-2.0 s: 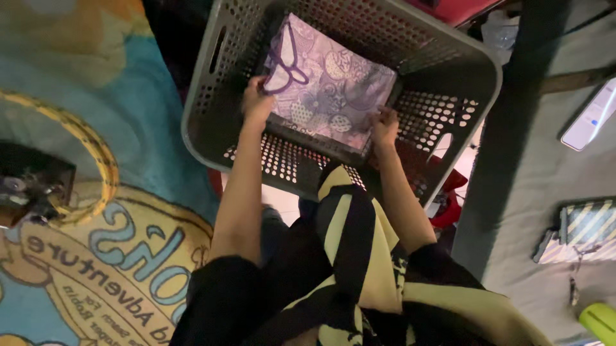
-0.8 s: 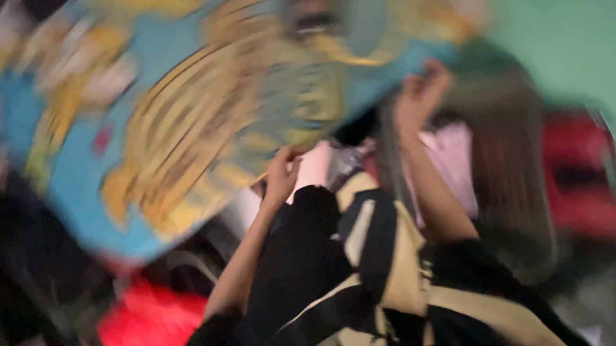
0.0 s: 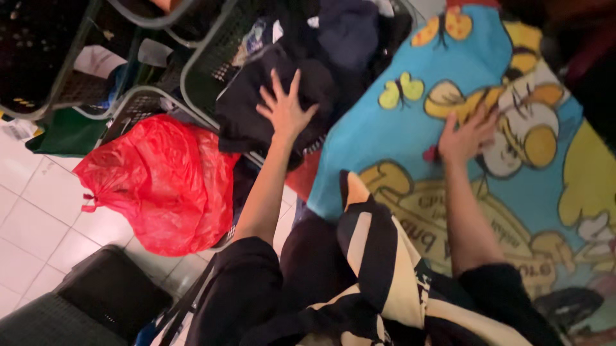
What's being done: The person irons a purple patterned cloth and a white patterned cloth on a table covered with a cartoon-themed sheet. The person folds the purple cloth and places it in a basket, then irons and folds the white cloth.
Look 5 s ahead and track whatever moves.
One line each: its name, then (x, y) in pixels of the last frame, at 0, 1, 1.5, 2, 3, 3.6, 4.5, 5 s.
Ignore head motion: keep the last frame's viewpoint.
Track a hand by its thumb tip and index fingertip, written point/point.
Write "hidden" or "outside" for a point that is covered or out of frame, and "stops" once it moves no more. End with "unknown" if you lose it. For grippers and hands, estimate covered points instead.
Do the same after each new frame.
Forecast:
white shorts with pink bears: hidden hidden hidden hidden (333, 57) (435, 137) (533, 215) (535, 231)
white top with pink print: hidden outside outside outside hidden (313, 205) (451, 235) (467, 203)
black iron with wooden handle: (570, 309) (570, 309) (570, 309) (570, 309) (570, 309) (570, 309) outside outside
navy blue garment: (346, 34) (346, 34) (316, 42) (263, 71) (253, 77) stops
black garment: (269, 101) (233, 86) (207, 85) stops
left hand: (316, 109)/(299, 77) (231, 98)/(205, 95) (304, 71)/(301, 65) (249, 85)/(232, 70) (336, 75)/(313, 64) (470, 165)/(468, 132) (433, 230)/(441, 203) (445, 185)/(442, 163)
right hand: (453, 108)/(491, 98) (464, 119)/(491, 115) (464, 123)/(489, 119) (462, 123)/(487, 119) (450, 113)/(478, 105) (520, 167)/(524, 162) outside (515, 239)/(529, 234)

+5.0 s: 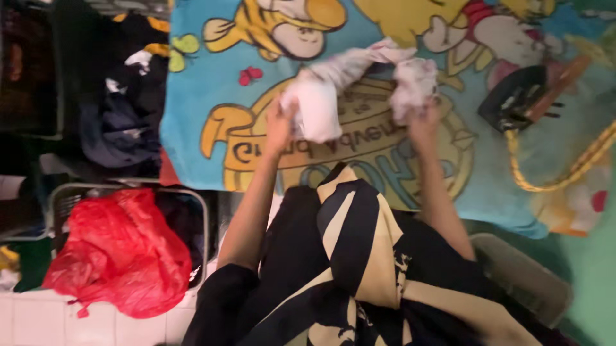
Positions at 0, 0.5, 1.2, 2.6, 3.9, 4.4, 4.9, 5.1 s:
white shorts with pink bears: (412, 85) (358, 89) (270, 78) (271, 72) (297, 56) (324, 19) (438, 48) (337, 78)
white top with pink print: (316, 101) (138, 30) (124, 70) stops
left hand: (297, 101)/(289, 89) (126, 37)/(84, 33) (205, 59)/(180, 47) (199, 52)/(193, 42) outside unknown
right hand: (405, 104)/(415, 92) (383, 101)/(375, 66) (335, 108)/(330, 91) (322, 84)/(317, 58) outside outside (458, 107)/(478, 84) (331, 158)/(328, 140)

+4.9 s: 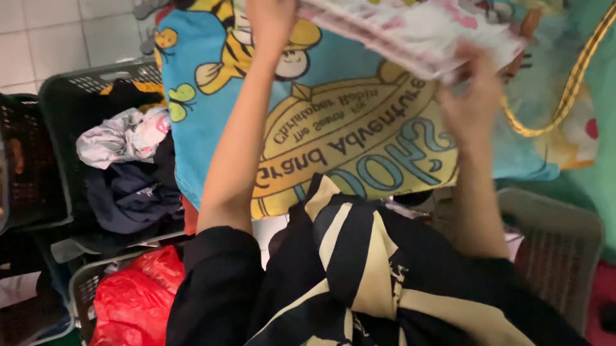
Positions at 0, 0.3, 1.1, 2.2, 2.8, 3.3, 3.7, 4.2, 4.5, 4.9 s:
white shorts with pink bears: (414, 34) (326, 88) (327, 127) (330, 126) (330, 126) (335, 126) (300, 163) (289, 164) (293, 123) (308, 109)
black iron with wooden handle: (488, 63) (488, 63) (488, 63) (335, 157) (361, 161) (474, 113) (495, 88) stops
left hand: outside (250, 74)/(228, 62) (294, 182)/(278, 178) (249, 170)/(248, 174) (257, 145)/(253, 149) (281, 130)/(261, 124) (258, 207)/(250, 202) (242, 183)/(242, 172) (225, 145)/(224, 134) (223, 125)/(227, 113)
right hand: (448, 79)/(460, 53) (341, 162)/(333, 146) (398, 173)/(408, 160) (333, 167)/(339, 168) (362, 173)/(366, 172) (491, 106)/(484, 119) (502, 77)/(557, 69) (265, 103)/(272, 95) (317, 6)/(322, 10) (441, 18)/(439, 15)

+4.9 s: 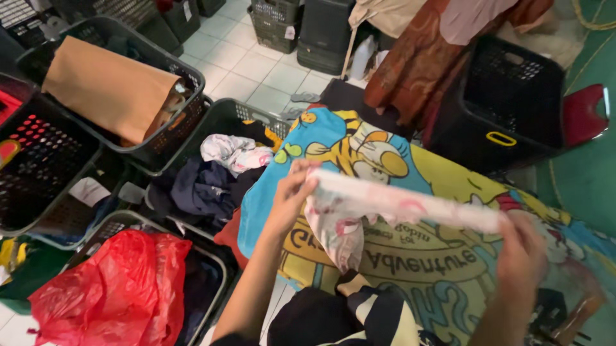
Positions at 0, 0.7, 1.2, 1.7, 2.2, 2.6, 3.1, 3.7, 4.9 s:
white shorts with pink bears: (375, 211) (396, 275) (397, 270) (390, 270) (382, 272) (389, 274) (390, 275) (386, 270) (364, 258)
black iron with wooden handle: (560, 317) (560, 317) (553, 320) (446, 269) (439, 263) (431, 292) (522, 334) (543, 329) (543, 329)
left hand: (319, 182)/(325, 178) (377, 217)/(373, 218) (368, 228)/(353, 217) (367, 229)/(361, 227) (302, 210)/(298, 213) (357, 237)/(353, 228) (344, 249)/(334, 243) (348, 230)/(357, 238) unknown
right hand: (509, 220)/(509, 218) (486, 265)/(487, 264) (559, 321)/(588, 324) (463, 278)/(445, 293) (454, 268)/(443, 283) (440, 301)/(439, 317) (555, 335)/outside (397, 297)/(400, 303) (400, 320)/(405, 316)

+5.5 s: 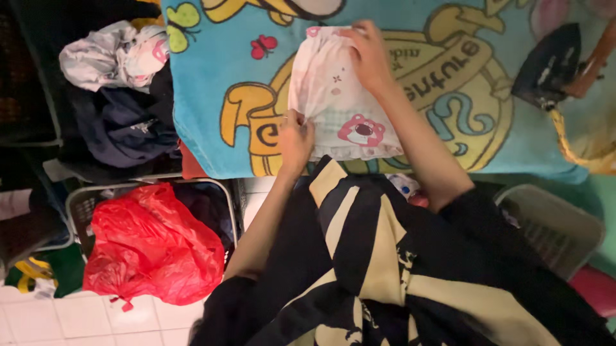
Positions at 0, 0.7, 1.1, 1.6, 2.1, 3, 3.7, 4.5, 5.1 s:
white shorts with pink bears: (342, 94) (341, 95) (339, 100) (439, 125) (560, 272) (468, 258) (475, 250) hidden hidden
white top with pink print: (114, 58) (114, 58) (114, 58) (114, 58) (114, 58) (114, 58) (114, 58) (114, 58) (136, 62)
left hand: (311, 121)/(303, 121) (300, 116)/(285, 110) (300, 95)/(290, 98) (408, 84)/(402, 57) (561, 230)/(574, 226) unknown
right hand: (354, 54)/(348, 41) (384, 65)/(389, 62) (381, 97)/(389, 99) (497, 158)/(495, 154) (556, 321)/(574, 323) (475, 285)/(483, 291) (454, 260)/(472, 269) (458, 85)/(485, 73) (344, 19)/outside

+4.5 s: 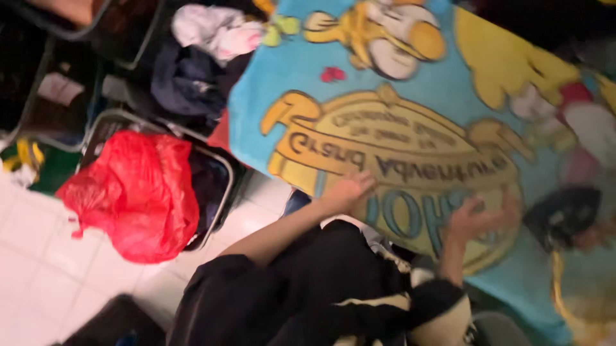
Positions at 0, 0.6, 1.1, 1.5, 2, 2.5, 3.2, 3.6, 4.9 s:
white top with pink print: (217, 31) (226, 43) outside (478, 143) (469, 160) (470, 145) (395, 104) (361, 132) (390, 136)
black iron with wooden handle: (566, 219) (566, 219) (566, 219) (566, 219) (577, 215) stops
left hand: (371, 193)/(374, 181) (273, 59)/(258, 43) (289, 5)/outside (462, 178)/(470, 151) (417, 174)/(427, 146) (453, 153)/(458, 141) (320, 95)/(318, 81) (352, 117)/(353, 103) (349, 151)/(350, 130)
right hand: (480, 195)/(509, 196) (405, 94)/(427, 81) (404, 89)/(424, 77) (365, 140)/(381, 118) (570, 213)/outside (458, 184)/(480, 174) (525, 127)/(567, 71) unknown

